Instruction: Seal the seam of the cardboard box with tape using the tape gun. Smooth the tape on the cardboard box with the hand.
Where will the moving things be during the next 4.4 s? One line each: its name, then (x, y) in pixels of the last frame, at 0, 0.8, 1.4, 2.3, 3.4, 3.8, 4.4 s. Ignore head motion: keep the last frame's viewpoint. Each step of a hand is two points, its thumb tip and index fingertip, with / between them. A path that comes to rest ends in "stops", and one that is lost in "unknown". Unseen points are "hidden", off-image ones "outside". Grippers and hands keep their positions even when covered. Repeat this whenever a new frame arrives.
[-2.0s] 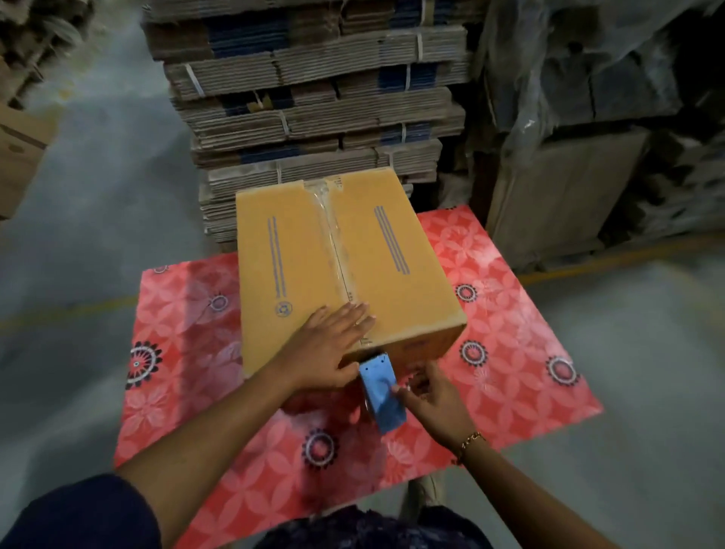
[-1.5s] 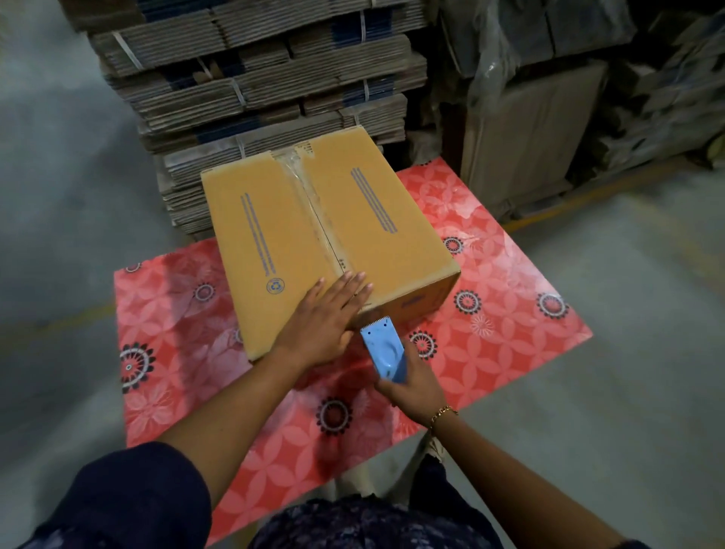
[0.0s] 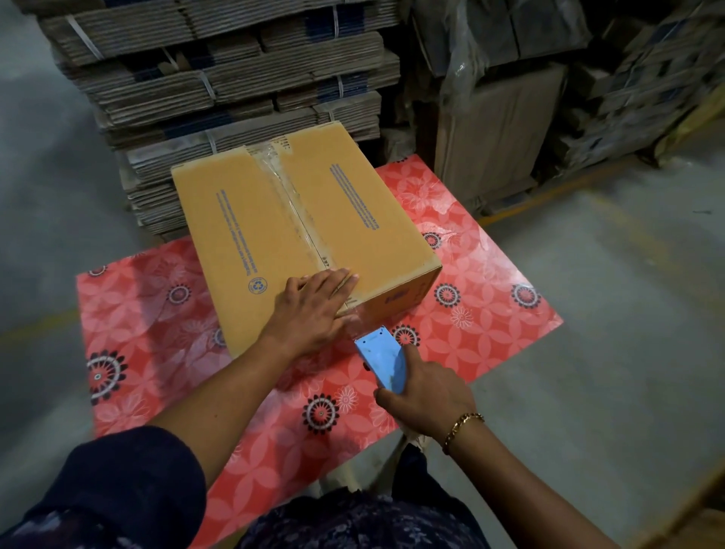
blue tape gun with tape roll: (386, 364) (378, 384) stops
left hand: (352, 314)/(349, 275) (349, 313)/(348, 275) (349, 313)/(349, 274) (339, 334)/(352, 274) (346, 315)/(350, 275) (345, 316)/(347, 275) (355, 310)/(344, 280)
right hand: (377, 386)/(403, 353) (396, 396)/(372, 365) (377, 358)/(381, 354) (365, 322)/(366, 323) (379, 305)/(389, 297) (360, 304)/(365, 266) (376, 305)/(364, 267)

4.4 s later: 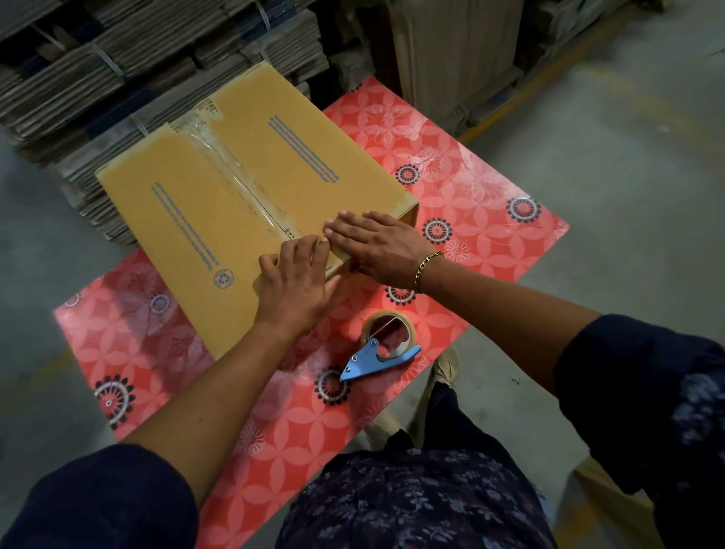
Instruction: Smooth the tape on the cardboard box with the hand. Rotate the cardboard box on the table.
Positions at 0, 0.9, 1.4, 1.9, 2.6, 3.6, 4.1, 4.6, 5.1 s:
brown cardboard box: (254, 200) (254, 200) (254, 200) (254, 200) (254, 200) (254, 200) (253, 213) (170, 271) (164, 280)
left hand: (335, 277)/(315, 247) (332, 302)/(317, 247) (323, 305)/(317, 247) (320, 307)/(317, 248) (312, 302)/(315, 248) (299, 300)/(247, 265) (221, 333)/(207, 334) (129, 401)/(121, 397) (203, 359)/(171, 349)
right hand: (356, 265)/(332, 228) (341, 280)/(334, 232) (344, 275)/(332, 230) (342, 275)/(334, 233) (350, 277)/(337, 238) (363, 219)/(354, 181) (368, 199)/(365, 200) (290, 256)/(287, 245) (357, 266)/(369, 274)

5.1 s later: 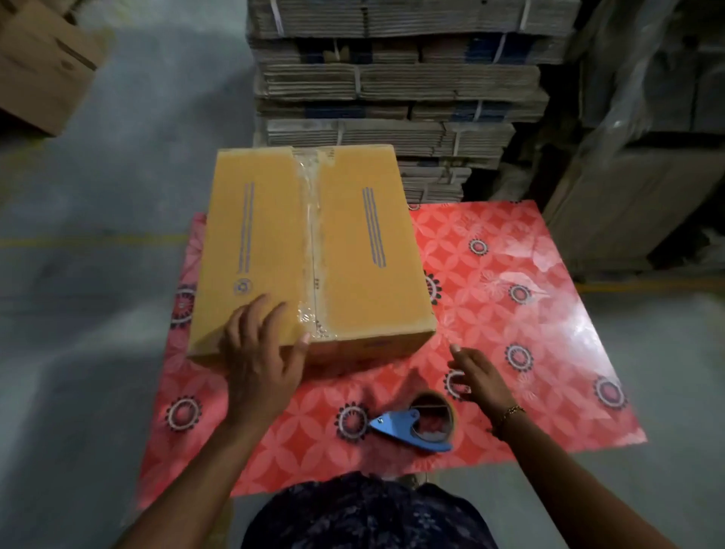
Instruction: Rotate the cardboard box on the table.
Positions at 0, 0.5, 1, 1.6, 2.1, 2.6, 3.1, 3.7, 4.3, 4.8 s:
blue tape gun with tape roll: (417, 423) (416, 422) (433, 381) (349, 224) (352, 216) (352, 222) (366, 229) (408, 279) (405, 286) (408, 285)
left hand: (302, 334)/(285, 310) (393, 398)/(387, 393) (388, 350)/(400, 386) (333, 221)/(383, 230) (337, 216)/(381, 231) (344, 222)/(378, 234) (357, 228)/(383, 237) (388, 284)/(391, 271) (377, 283)/(363, 249) (389, 360)/(395, 348)
right hand: (452, 345)/(450, 356) (434, 416)/(454, 438) (468, 365)/(468, 355) (422, 283)/(406, 306) (363, 291)/(355, 303) (370, 324)/(369, 342) (385, 333)/(383, 351) (415, 362)/(410, 375) (410, 368)/(406, 377) (409, 367)/(404, 378)

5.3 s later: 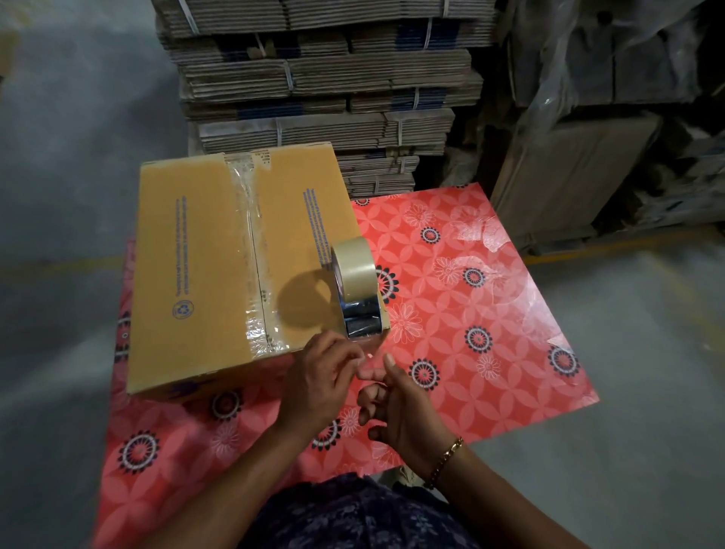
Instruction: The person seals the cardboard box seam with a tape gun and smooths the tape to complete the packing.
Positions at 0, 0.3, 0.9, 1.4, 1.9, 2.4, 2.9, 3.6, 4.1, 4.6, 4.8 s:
left hand: (358, 358)/(359, 359) (357, 362)/(356, 361) (362, 363)/(359, 361) (364, 350)/(358, 354) (365, 349)/(356, 354) (370, 348)/(356, 354) (368, 350)/(352, 355) (367, 344)/(351, 357) (365, 346)/(337, 363) (364, 348)/(368, 352) (366, 349)/(369, 354)
right hand: (378, 359)/(358, 379) (388, 373)/(393, 356) (383, 357)/(385, 359) (387, 353)/(384, 356) (385, 347)/(394, 336) (374, 346)/(377, 360) stops

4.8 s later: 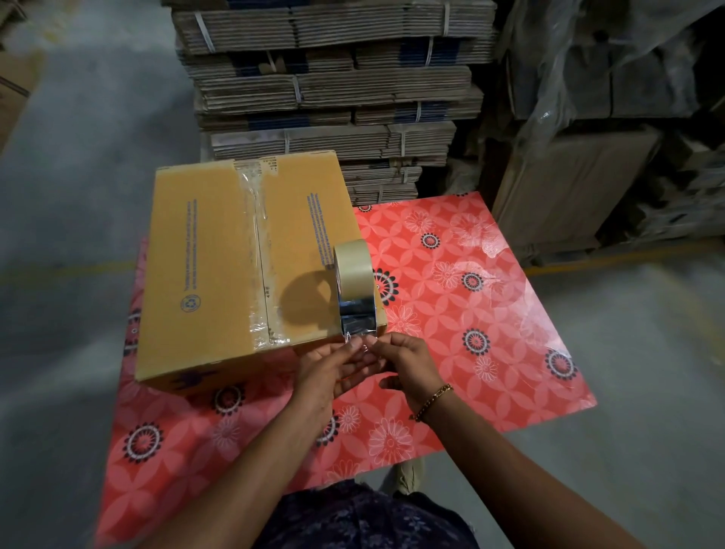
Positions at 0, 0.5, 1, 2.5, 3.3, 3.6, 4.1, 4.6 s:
left hand: (362, 342)/(365, 348) (352, 346)/(360, 349) (349, 355)/(350, 353) (350, 332)/(354, 346) (351, 338)/(353, 347) (348, 331)/(352, 350) (349, 329)/(354, 352) (351, 336)/(351, 362)
right hand: (365, 340)/(367, 351) (372, 347)/(365, 351) (385, 349)/(380, 351) (372, 331)/(373, 342) stops

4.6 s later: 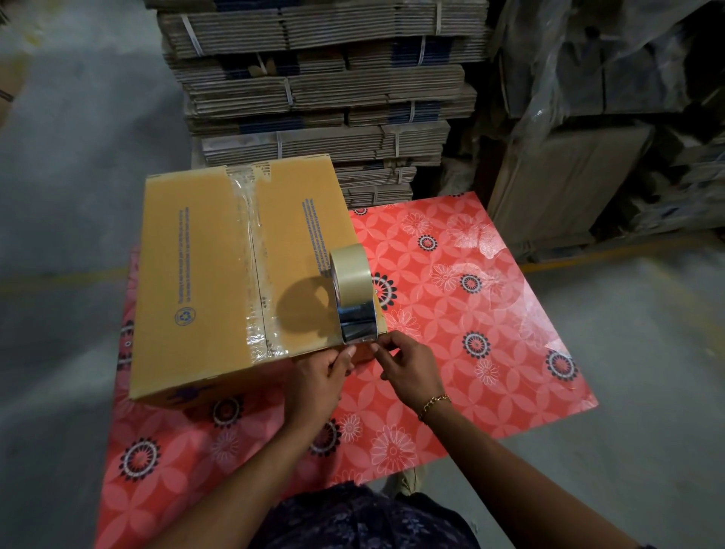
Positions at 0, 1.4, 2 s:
blue tape gun with tape roll: (353, 292) (443, 279) (476, 273)
left hand: (351, 346)/(352, 373) (433, 266)/(455, 265) (468, 262)/(486, 260)
right hand: (373, 344)/(373, 351) (469, 269)/(451, 263) (493, 260)/(484, 262)

